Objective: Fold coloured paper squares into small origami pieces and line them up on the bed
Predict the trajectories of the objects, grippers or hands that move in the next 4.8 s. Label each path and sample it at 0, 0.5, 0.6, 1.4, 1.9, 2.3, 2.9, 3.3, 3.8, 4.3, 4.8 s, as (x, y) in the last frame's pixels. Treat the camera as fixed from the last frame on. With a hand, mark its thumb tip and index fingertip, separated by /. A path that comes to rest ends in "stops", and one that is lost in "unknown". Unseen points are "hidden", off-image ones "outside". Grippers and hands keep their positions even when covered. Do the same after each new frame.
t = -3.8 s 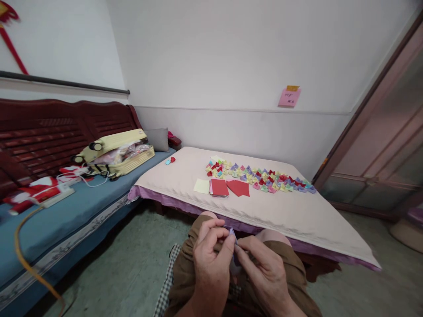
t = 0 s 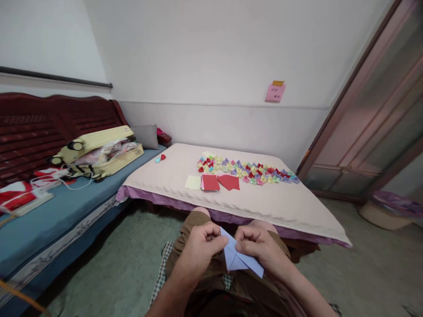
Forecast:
lavender origami paper: (237, 254) (229, 247) (229, 246) (232, 248) (236, 237) (227, 235) (230, 240) (232, 242) (228, 238) (223, 238) (224, 236)
left hand: (227, 234)/(222, 244) (220, 225)/(216, 237) (221, 225)/(216, 236) (222, 224)/(222, 232) (233, 242)/(236, 248) (223, 238)/(223, 239) (225, 235)/(226, 232) (229, 233)/(228, 232) (217, 232)/(222, 229) (217, 232)/(219, 224) (217, 229)/(220, 226)
right hand: (235, 246)/(241, 250) (240, 232)/(235, 233) (241, 237)/(238, 240) (232, 237)/(231, 238) (236, 228)/(235, 227) (230, 231)/(229, 230) (233, 233)/(228, 234) (236, 236)/(230, 238) (228, 234)/(232, 242) (225, 236)/(227, 245) (224, 234)/(226, 243)

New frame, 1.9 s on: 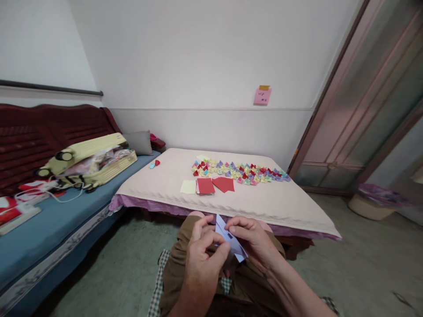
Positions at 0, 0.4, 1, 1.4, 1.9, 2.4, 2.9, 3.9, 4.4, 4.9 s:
lavender origami paper: (228, 239) (220, 237) (222, 242) (224, 244) (221, 240) (216, 240) (216, 238) (215, 245) (220, 252) (221, 253)
left hand: (225, 244)/(229, 249) (216, 240)/(216, 241) (218, 237)/(219, 234) (221, 235)/(221, 234) (210, 235)/(214, 231) (210, 235)/(211, 227) (210, 232)/(212, 229) (212, 228)/(207, 223) (212, 234)/(212, 235) (212, 235)/(215, 238)
right hand: (228, 229)/(227, 229) (223, 233)/(222, 232) (226, 235)/(221, 236) (228, 238)/(222, 240) (221, 236)/(224, 244) (218, 238)/(221, 248) (217, 236)/(220, 246) (217, 242)/(219, 249) (221, 244)/(221, 249) (221, 246)/(221, 249)

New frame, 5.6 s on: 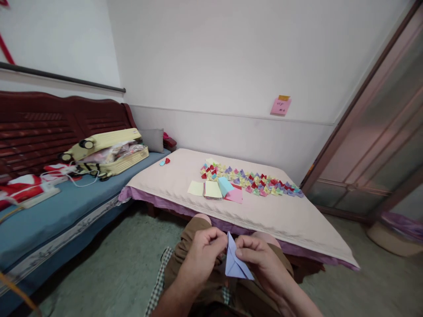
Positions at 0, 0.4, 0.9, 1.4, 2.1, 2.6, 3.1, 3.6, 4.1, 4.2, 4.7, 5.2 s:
lavender origami paper: (235, 261) (230, 255) (236, 241) (236, 241) (236, 259) (236, 246) (236, 247) (238, 241) (234, 237) (234, 239) (234, 243) (232, 236)
left hand: (227, 238)/(227, 249) (226, 238)/(223, 239) (222, 235)/(225, 229) (221, 239)/(227, 240) (230, 239)/(235, 234) (234, 243)/(231, 229) (230, 244)/(233, 237) (230, 247)/(231, 248) (228, 242)/(230, 236) (229, 241)/(232, 241) (226, 233)/(229, 239) (232, 240)/(232, 243)
right hand: (234, 253)/(237, 257) (232, 250)/(235, 255) (249, 241)/(245, 235) (249, 247)/(247, 253) (240, 249)/(238, 249) (243, 249)/(249, 252) (242, 242)/(244, 246) (247, 250)/(248, 252) (245, 243)/(238, 237) (246, 242)/(238, 241) (245, 243)/(239, 244) (245, 240)/(242, 243)

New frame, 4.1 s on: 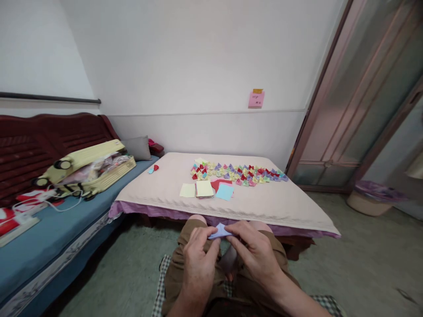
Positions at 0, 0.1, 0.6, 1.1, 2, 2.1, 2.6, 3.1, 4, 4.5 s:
lavender origami paper: (221, 232) (221, 235) (221, 239) (219, 232) (226, 243) (225, 244) (222, 236) (222, 237) (213, 232) (215, 231)
left hand: (216, 238)/(218, 232) (217, 238)/(220, 236) (213, 230)/(216, 236) (220, 236)/(220, 239) (220, 235)/(225, 231) (220, 235)/(224, 234) (217, 235)/(214, 227) (219, 245)/(225, 236) (205, 232)/(209, 239) (208, 235)/(215, 240)
right hand: (231, 236)/(224, 232) (232, 235)/(224, 236) (230, 237)/(226, 239) (230, 234)/(228, 237) (228, 240)/(232, 247) (227, 242)/(231, 247) (227, 234)/(230, 238) (226, 235)/(229, 237) (219, 232)/(218, 240) (218, 236)/(219, 241)

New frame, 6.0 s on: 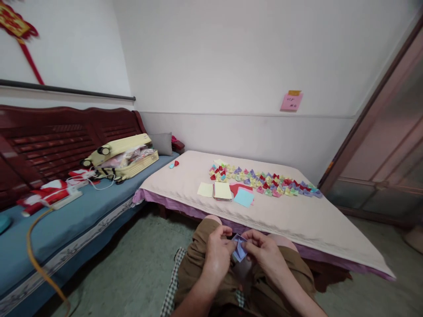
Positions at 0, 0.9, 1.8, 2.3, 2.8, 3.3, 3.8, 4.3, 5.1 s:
lavender origami paper: (239, 248) (235, 242) (262, 218) (307, 198) (305, 197) stops
light blue paper sheet: (243, 197) (243, 197) (243, 197) (243, 197) (243, 197) (245, 198) (242, 189) (251, 230) (246, 229)
left hand: (235, 243)/(234, 232) (227, 240)/(230, 222) (228, 226)/(227, 217) unknown
right hand: (241, 243)/(241, 242) (246, 240)/(244, 241) (270, 218)/(268, 223) (309, 198)/(312, 197) (284, 190)/(286, 192) (249, 191)/(250, 190) (249, 189)/(248, 192) (255, 216)/(259, 215) (263, 235)/(255, 232)

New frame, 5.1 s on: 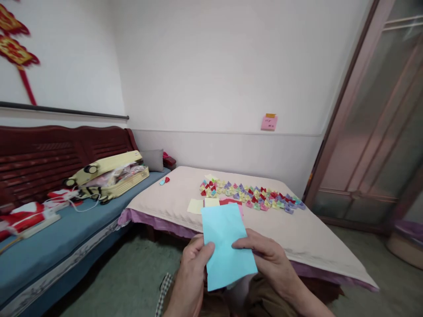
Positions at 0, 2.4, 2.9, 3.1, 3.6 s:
light blue paper sheet: (227, 245) (215, 237) (228, 247) (230, 239) (225, 243)
left hand: (216, 243)/(222, 236) (217, 241)/(216, 230) (219, 245)/(219, 234) (226, 249)/(224, 235) (210, 238)/(211, 230)
right hand: (240, 250)/(234, 247) (243, 283)/(232, 256) (236, 246)/(234, 222) (238, 240)/(241, 222) (232, 250)/(230, 234)

